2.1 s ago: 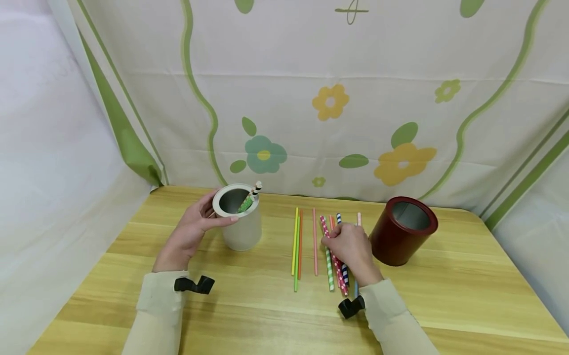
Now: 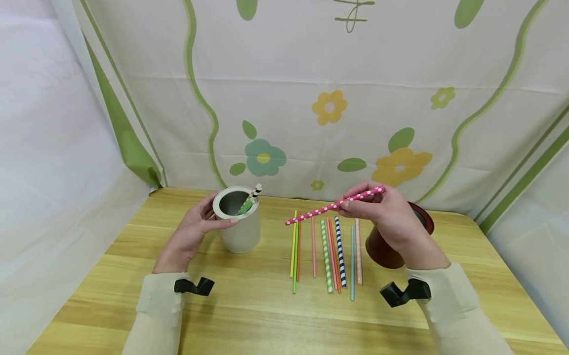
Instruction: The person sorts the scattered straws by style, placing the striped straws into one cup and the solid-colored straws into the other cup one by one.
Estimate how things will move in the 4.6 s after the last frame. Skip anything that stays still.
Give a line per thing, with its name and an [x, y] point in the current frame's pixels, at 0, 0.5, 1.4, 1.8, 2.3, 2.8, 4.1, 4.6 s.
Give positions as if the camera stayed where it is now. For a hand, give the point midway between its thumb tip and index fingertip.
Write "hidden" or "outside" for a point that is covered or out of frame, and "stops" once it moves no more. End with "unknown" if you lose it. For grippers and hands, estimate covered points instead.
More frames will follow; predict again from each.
pink polka-dot straw: [335, 206] [325, 203] [284, 194] [267, 197] [256, 203] [252, 205] stops
right hand: [344, 204] [332, 202] [289, 194] [270, 197] [258, 202] [257, 201] [265, 198] [294, 211]

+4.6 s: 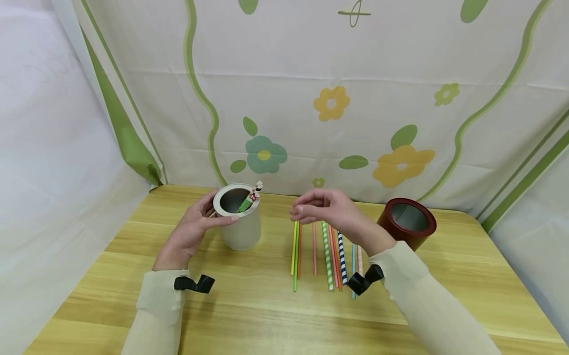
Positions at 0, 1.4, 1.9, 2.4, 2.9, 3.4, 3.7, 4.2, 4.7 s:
green and white striped straw: [328, 254] [328, 254] [328, 254] [328, 254] [329, 254] [331, 255] [331, 255] [332, 251] [333, 240]
right hand: [295, 209] [330, 235] [331, 237] [327, 239] [324, 243] [324, 242] [325, 240] [327, 233] [331, 221]

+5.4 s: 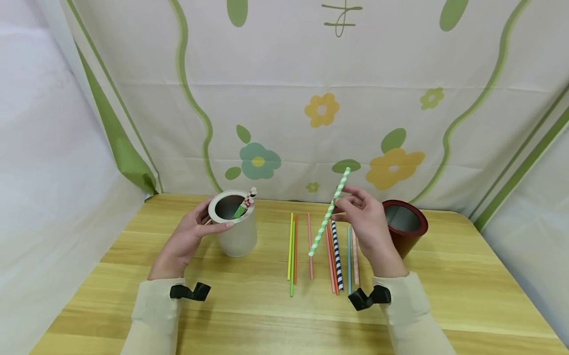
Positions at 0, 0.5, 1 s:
green and white striped straw: [330, 211] [342, 191] [319, 194]
right hand: [338, 194] [357, 184] [333, 189]

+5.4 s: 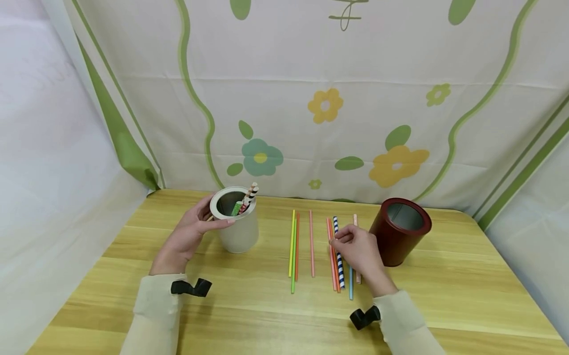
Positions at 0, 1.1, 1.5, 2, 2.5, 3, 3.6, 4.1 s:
blue and white striped straw: [339, 253] [339, 252] [339, 247] [334, 230] [332, 220] [333, 213] [336, 201] [335, 193]
right hand: [335, 242] [338, 245] [338, 238] [336, 220] [336, 209] [337, 207] [340, 200] [342, 191]

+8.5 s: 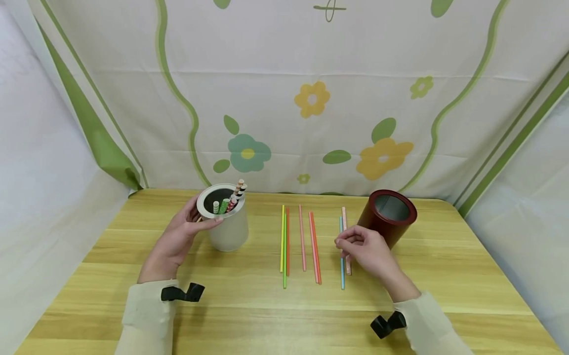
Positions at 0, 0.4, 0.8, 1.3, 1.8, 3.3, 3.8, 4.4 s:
pale pink patterned straw: [345, 226] [345, 226] [347, 240] [345, 240] [343, 238] [309, 205] [306, 203] [304, 207]
right hand: [338, 242] [350, 256] [349, 267] [348, 266] [351, 264] [344, 200] [338, 173] [319, 167]

